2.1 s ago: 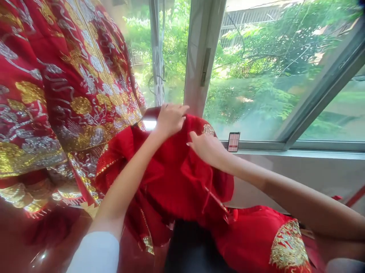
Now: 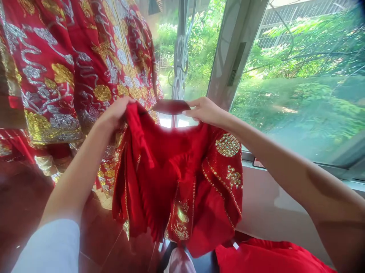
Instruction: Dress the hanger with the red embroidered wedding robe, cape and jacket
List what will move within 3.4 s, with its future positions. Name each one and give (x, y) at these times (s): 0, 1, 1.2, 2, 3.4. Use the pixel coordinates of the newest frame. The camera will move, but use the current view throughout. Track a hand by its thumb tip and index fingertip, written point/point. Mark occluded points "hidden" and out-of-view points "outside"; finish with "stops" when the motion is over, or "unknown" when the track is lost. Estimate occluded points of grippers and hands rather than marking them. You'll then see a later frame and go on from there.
red embroidered drawstring skirt: (177, 178) (176, 171) (175, 171) (171, 164) (165, 164)
left hand: (133, 104)/(134, 108) (137, 111)/(138, 120) (138, 116)/(141, 115) (159, 114)/(156, 111) (192, 108)/(193, 111)
right hand: (183, 114)/(180, 114) (202, 107)/(210, 122) (210, 111)/(209, 117) (193, 114)/(188, 113) (199, 108)/(215, 120)

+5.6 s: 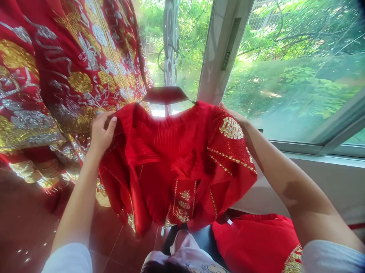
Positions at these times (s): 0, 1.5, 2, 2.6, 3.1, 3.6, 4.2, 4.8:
red embroidered drawstring skirt: (171, 163) (176, 164) (160, 156) (175, 171) (180, 161) (172, 153) (162, 154) (152, 151)
left hand: (114, 120)/(115, 116) (171, 163)/(161, 168) unknown
right hand: (216, 100)/(213, 118) (163, 124)/(167, 132) (142, 102)/(151, 114) (141, 100)/(149, 109) (143, 101)/(141, 106) (172, 179)/(171, 179) (165, 176)/(168, 182) (168, 192)/(170, 196)

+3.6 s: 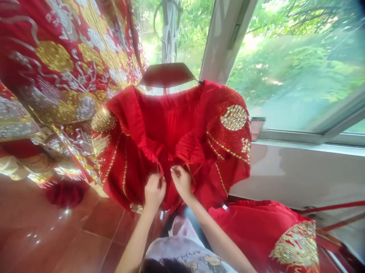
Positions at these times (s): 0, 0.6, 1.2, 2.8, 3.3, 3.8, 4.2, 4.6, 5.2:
red embroidered drawstring skirt: (171, 144) (161, 146) (150, 143) (167, 138) (164, 141) (160, 139) (165, 140) stops
left hand: (159, 178)/(162, 175) (162, 170)/(162, 167) (167, 186)/(169, 189) unknown
right hand: (171, 171)/(170, 171) (164, 168)/(167, 175) (168, 184)/(169, 188) (167, 165)/(163, 175) (172, 162)/(167, 171) (171, 173)/(171, 183) (171, 178)/(171, 189) (172, 169)/(172, 176) (169, 169)/(169, 175)

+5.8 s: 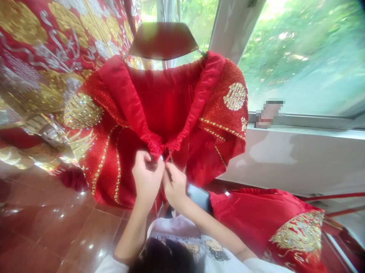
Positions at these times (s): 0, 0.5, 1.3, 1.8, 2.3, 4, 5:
red embroidered drawstring skirt: (160, 129) (165, 129) (164, 127) (164, 127) (164, 130) (152, 138) (162, 143)
left hand: (161, 158)/(152, 162) (158, 163)/(151, 162) (136, 166)/(142, 174) (109, 219)/(124, 175) (137, 204)/(146, 166) (55, 98)/(49, 94) (142, 109)/(141, 112)
right hand: (164, 168)/(158, 170) (161, 170)/(158, 171) (161, 167)/(161, 173) (163, 169)/(168, 179) (167, 169)/(172, 178) (221, 91)/(216, 86) (181, 108)/(172, 115)

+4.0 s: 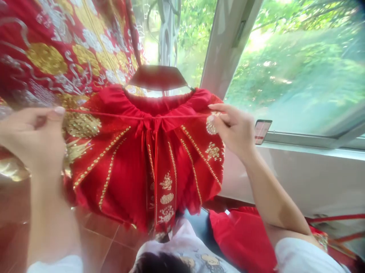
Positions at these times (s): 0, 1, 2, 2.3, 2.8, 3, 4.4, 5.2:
red embroidered drawstring skirt: (151, 155) (161, 158) (157, 165) (161, 161) (161, 159) stops
left hand: (68, 118)/(63, 114) (143, 129)/(142, 131) (123, 119)/(110, 119) (119, 116)/(122, 117) (152, 112)/(149, 114) (153, 112)/(151, 116) (140, 117)/(137, 115) (137, 117)/(137, 115)
right hand: (213, 117)/(208, 112) (178, 128)/(171, 134) (193, 109)/(185, 95) (178, 127)/(156, 95) (159, 107)/(160, 68) (156, 111)/(150, 81) (167, 111)/(155, 96) (172, 115)/(165, 106)

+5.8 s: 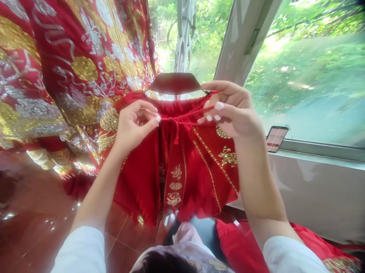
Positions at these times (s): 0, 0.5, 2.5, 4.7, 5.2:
red embroidered drawstring skirt: (171, 155) (173, 155) (169, 142) stops
red jacket with gold embroidery: (248, 246) (248, 246) (248, 246) (178, 258) (89, 269)
left hand: (159, 119)/(155, 115) (157, 118)/(148, 121) (219, 198)/(225, 192) (153, 236)/(153, 218) unknown
right hand: (212, 105)/(200, 88) (202, 108)/(204, 98) (264, 184)/(259, 184) unknown

